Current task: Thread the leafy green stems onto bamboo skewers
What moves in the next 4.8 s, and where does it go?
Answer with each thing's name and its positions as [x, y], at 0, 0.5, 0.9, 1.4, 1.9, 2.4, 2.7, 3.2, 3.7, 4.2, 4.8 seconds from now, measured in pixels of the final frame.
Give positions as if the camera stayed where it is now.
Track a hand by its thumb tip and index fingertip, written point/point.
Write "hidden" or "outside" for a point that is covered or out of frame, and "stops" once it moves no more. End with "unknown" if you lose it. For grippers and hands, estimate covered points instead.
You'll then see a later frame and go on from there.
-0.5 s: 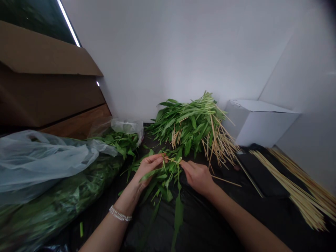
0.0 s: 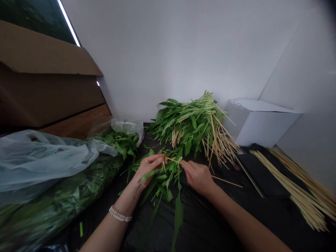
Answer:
bamboo skewer with greens: [203, 172] [205, 171] [204, 172] [203, 174] [204, 165] [204, 167] stops
leafy green stem: [154, 174] [155, 176] [155, 176] [158, 178] [168, 175] [168, 180] [169, 180] [169, 181] hidden hidden hidden
left hand: [166, 159]/[166, 156] [166, 160]/[166, 158] [166, 161]/[165, 157] [168, 164]/[166, 163] [151, 149]/[153, 151] [158, 160]/[159, 158] [160, 156]/[166, 175] [164, 160]/[164, 163] [158, 163]/[163, 160] [157, 152]/[163, 164] [164, 160]/[163, 153]
right hand: [186, 167]/[180, 162] [187, 168]/[180, 163] [186, 168]/[179, 163] [184, 169]/[178, 166] [194, 161]/[190, 160] [194, 164]/[191, 167] [193, 163]/[191, 167] [191, 164]/[190, 167] stops

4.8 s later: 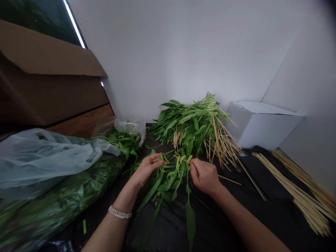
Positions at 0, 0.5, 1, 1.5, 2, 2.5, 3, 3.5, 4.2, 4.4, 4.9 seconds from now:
bamboo skewer with greens: [206, 169] [204, 171] [204, 172] [202, 172] [203, 173] [203, 175] [205, 175] [204, 177] [206, 166] [207, 167] [207, 171]
leafy green stem: [158, 182] [157, 181] [155, 181] [160, 176] [160, 178] [160, 179] [162, 180] [162, 182] [170, 179] [170, 179] [166, 177]
left hand: [166, 161]/[165, 153] [165, 163]/[165, 156] [163, 160]/[164, 155] [165, 158]/[167, 156] [167, 160]/[170, 161] [168, 160]/[170, 162] [169, 163]/[169, 161] [169, 164]/[167, 164] [165, 162]/[168, 156] [164, 168]/[170, 162] [164, 159]/[161, 156]
right hand: [192, 164]/[191, 168] [188, 166]/[186, 168] [186, 167]/[185, 169] [185, 167]/[183, 167] [185, 168]/[182, 167] [186, 169]/[182, 168] [186, 170]/[182, 169] [185, 172]/[180, 169] [198, 164]/[196, 170] [196, 165]/[194, 171] [190, 165]/[188, 168]

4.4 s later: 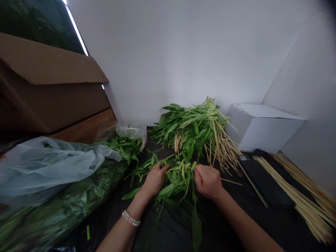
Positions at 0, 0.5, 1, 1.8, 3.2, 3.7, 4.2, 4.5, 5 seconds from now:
bamboo skewer with greens: [208, 173] [208, 176] [207, 179] [207, 179] [203, 178] [204, 178] [204, 179] [205, 180] [197, 170]
leafy green stem: [158, 165] [158, 163] [158, 162] [154, 162] [163, 175] [164, 175] [165, 176] [166, 176] [164, 173]
left hand: [166, 173]/[172, 166] [165, 164]/[163, 160] [164, 162]/[162, 161] [149, 153]/[149, 146] [168, 163]/[167, 161] [169, 165]/[168, 162] [170, 165]/[168, 166] [172, 166]/[171, 168] [172, 165]/[172, 164]
right hand: [196, 171]/[195, 177] [191, 170]/[189, 173] [188, 173]/[185, 173] [188, 174]/[185, 173] [187, 175]/[181, 169] [187, 176]/[181, 169] [188, 176]/[181, 169] [189, 177]/[181, 169] [188, 170]/[184, 164]

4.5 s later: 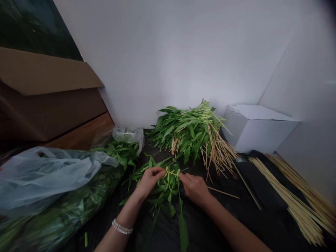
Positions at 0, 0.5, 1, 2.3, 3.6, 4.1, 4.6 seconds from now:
bamboo skewer with greens: [201, 184] [192, 175] [174, 165] [181, 149] [181, 127] hidden hidden
leafy green stem: [162, 182] [159, 180] [144, 176] [153, 140] hidden hidden hidden
left hand: [168, 171]/[167, 173] [167, 171]/[168, 170] [156, 171]/[153, 155] [193, 161]/[195, 162] [168, 136]/[169, 135] [149, 183]/[144, 185] [158, 183]/[156, 184]
right hand: [185, 181]/[177, 174] [183, 176]/[180, 169] [189, 170]/[185, 164] [196, 169]/[198, 155] [187, 173]/[184, 160] stops

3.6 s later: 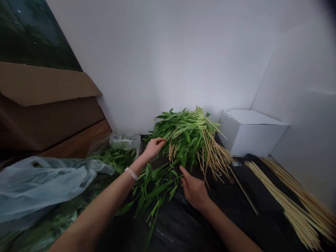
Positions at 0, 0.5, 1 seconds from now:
left hand: [165, 142]/[166, 140] [146, 191]/[141, 193] [155, 191]/[153, 191]

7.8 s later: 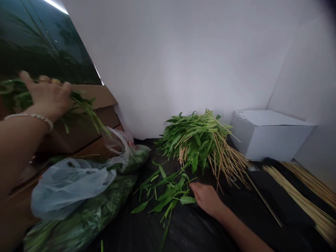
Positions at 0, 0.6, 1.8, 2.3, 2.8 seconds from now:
handful of leafy greens: hidden [109, 122] [164, 185] stops
thick long green stalk: hidden hidden [171, 207] [149, 159] [114, 120]
right hand: [195, 189]/[191, 191] [195, 189]/[192, 191] [198, 183]/[194, 179] [199, 180]/[195, 177] [254, 156]/[243, 154]

